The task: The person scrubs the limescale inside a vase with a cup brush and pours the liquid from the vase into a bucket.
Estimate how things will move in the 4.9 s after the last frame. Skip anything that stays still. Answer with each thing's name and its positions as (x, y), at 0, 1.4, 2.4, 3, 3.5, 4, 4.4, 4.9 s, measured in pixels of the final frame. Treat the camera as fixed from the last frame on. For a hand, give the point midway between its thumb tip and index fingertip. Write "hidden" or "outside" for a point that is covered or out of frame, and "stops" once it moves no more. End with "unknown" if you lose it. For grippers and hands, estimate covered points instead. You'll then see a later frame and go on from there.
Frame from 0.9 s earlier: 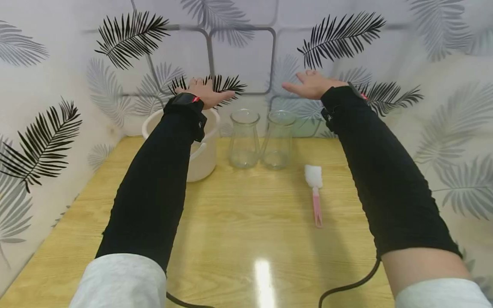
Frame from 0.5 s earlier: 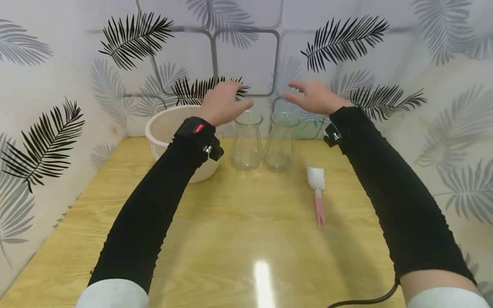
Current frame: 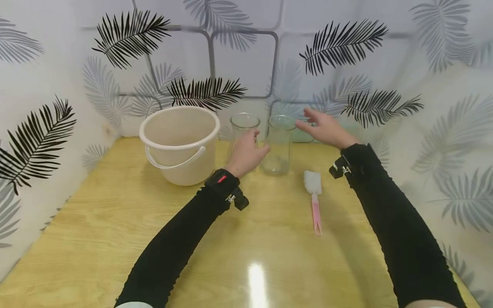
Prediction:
clear glass vase: (278, 146) (279, 159) (279, 180) (272, 194) stops
pink-handled sponge cup brush: (315, 200) (315, 200) (315, 200) (315, 200) (315, 200) (317, 195) (313, 191) (345, 147)
left hand: (264, 139) (277, 151) (284, 175) (277, 187) stops
right hand: (296, 120) (276, 154) (278, 179) (277, 191) (289, 190) (308, 209) (313, 197) (351, 141)

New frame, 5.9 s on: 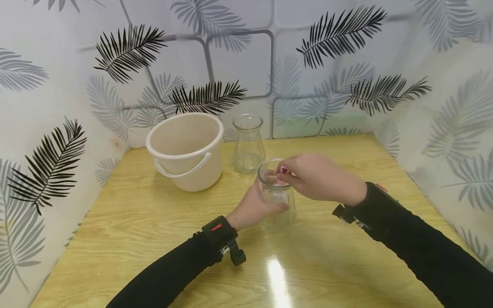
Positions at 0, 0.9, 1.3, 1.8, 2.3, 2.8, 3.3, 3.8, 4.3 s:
right hand: (278, 175) (272, 174) (271, 177) (274, 177) (271, 176) (270, 179) (273, 178) (269, 180) (274, 180)

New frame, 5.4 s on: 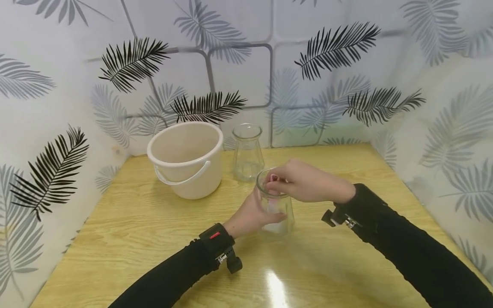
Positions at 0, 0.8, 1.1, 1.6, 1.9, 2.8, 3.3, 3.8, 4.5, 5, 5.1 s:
left hand: (282, 193) (281, 193) (281, 193) (281, 193) (281, 192) (280, 191) (281, 194) (281, 193) (267, 178) (275, 177) (274, 177)

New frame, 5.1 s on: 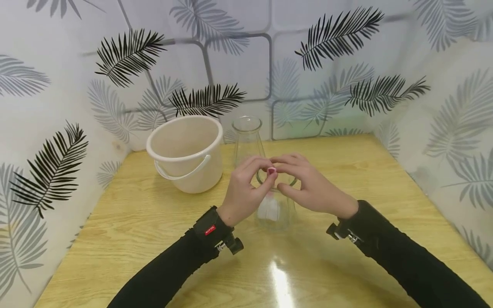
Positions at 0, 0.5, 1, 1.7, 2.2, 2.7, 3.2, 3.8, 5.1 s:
clear glass vase: (276, 197) (277, 199) (273, 199) (276, 185) stops
pink-handled sponge cup brush: (270, 192) (269, 192) (266, 190) (271, 179) (272, 178) (268, 174) (272, 178) (274, 176) (277, 178)
left hand: (274, 171) (275, 173) (272, 168) (273, 158) (274, 157) (270, 155) (270, 157) (269, 152) (274, 156)
right hand: (271, 177) (278, 174) (264, 182) (263, 170) (260, 172) (258, 168) (259, 166) stops

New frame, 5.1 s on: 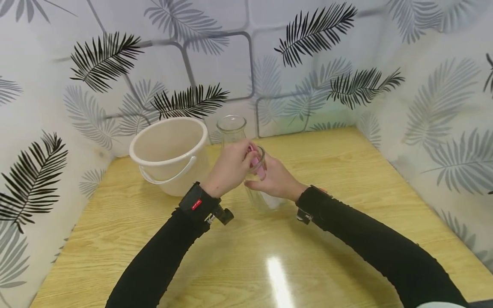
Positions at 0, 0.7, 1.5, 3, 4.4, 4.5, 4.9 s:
pink-handled sponge cup brush: (262, 175) (258, 173) (269, 178) (266, 177) (270, 178) (271, 180) (267, 178)
left hand: (258, 153) (260, 154) (272, 162) (272, 155) (278, 158) (277, 160) (274, 158)
right hand: (247, 163) (252, 169) (260, 172) stops

